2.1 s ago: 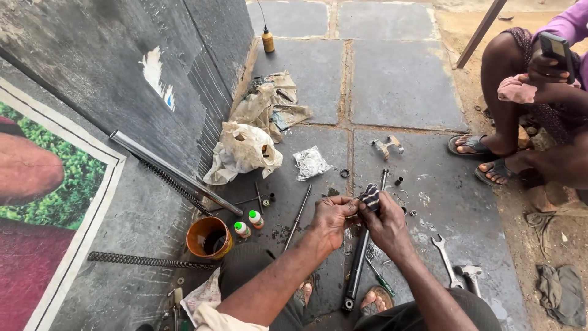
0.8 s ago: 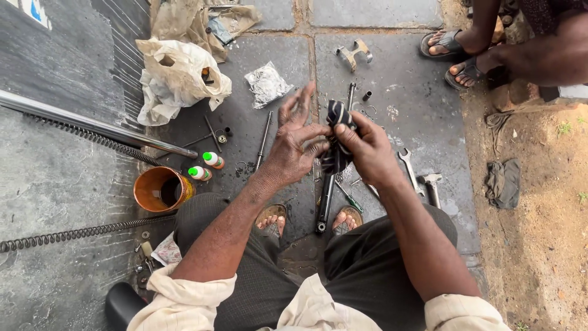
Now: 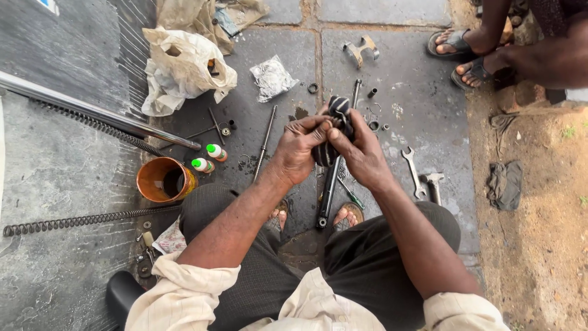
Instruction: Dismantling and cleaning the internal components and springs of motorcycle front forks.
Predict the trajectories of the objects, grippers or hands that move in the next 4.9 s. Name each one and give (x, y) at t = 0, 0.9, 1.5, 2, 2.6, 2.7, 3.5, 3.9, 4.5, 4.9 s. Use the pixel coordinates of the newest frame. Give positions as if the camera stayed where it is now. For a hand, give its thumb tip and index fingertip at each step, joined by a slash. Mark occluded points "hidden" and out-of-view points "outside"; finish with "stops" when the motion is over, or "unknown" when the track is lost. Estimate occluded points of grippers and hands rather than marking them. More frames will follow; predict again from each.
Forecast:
dark striped rag: (333, 127) (335, 115) (330, 125) (326, 122) (319, 143) (316, 143) (328, 155) (333, 129) (329, 139) (331, 142)
short black coil spring: hidden (333, 126) hidden hidden hidden hidden (345, 132) (341, 128) (344, 125) (340, 137)
right hand: (335, 130)/(334, 112) (336, 133)/(344, 107) (342, 135)/(342, 111) (337, 132)/(336, 128) (337, 139)/(332, 132) (342, 140)/(330, 132) (342, 137)/(343, 121) (339, 137)/(344, 122) (344, 138)/(343, 127) (345, 140)/(341, 130)

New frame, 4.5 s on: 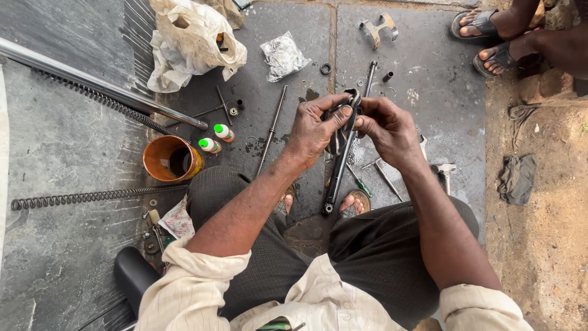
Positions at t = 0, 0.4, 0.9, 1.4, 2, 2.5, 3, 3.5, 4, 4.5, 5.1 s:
dark striped rag: (342, 124) (343, 128) (341, 131) (341, 120) (342, 122) (339, 124) (336, 129) (290, 178) (252, 218) (252, 212) (255, 83)
short black coil spring: (358, 110) (353, 123) (350, 112) (352, 112) (352, 117) (349, 121) (347, 122) (276, 124) (254, 124) stops
left hand: (351, 117)/(354, 102) (342, 107)/(349, 102) (343, 109)/(348, 104) (338, 106)/(343, 101) (339, 114)/(341, 106) (337, 114)/(337, 109) (341, 119)/(333, 117) (320, 159)/(312, 156) (304, 176)/(293, 176) (300, 175)/(290, 161) (263, 93)/(259, 86)
right hand: (358, 123)/(357, 112) (358, 126)/(355, 115) (353, 120)/(354, 114) (352, 120)/(354, 110) (347, 129)/(353, 117) (346, 132)/(352, 122) (343, 134)/(345, 121) (278, 126)/(277, 121) (254, 120)/(257, 119) (262, 143)/(262, 140) (303, 110)/(299, 103)

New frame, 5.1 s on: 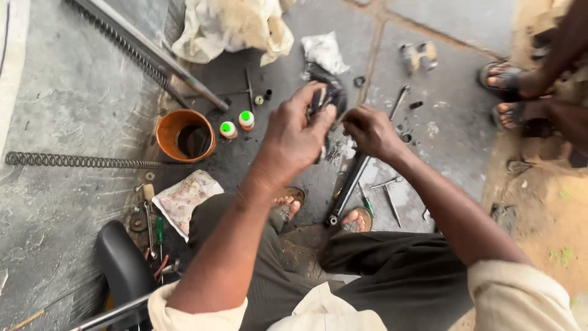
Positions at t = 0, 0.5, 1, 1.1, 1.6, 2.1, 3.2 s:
dark striped rag: (328, 99) (379, 172) (433, 166) (437, 166) (439, 167) (406, 131) (412, 165)
thin wire retaining ring: hidden hidden hidden hidden (445, 151) (407, 157) (413, 159)
left hand: (336, 115)/(329, 102) (381, 175)/(378, 168) (436, 169)/(428, 173) (441, 169)/(436, 174) (440, 174)/(435, 177) (408, 126)/(410, 130) (416, 158)/(413, 164)
right hand: (346, 129)/(344, 120) (397, 183)/(401, 177) (458, 166)/(460, 167) (463, 165)/(465, 168) (471, 162)/(472, 159) (438, 160)/(437, 159) (434, 169)/(429, 179)

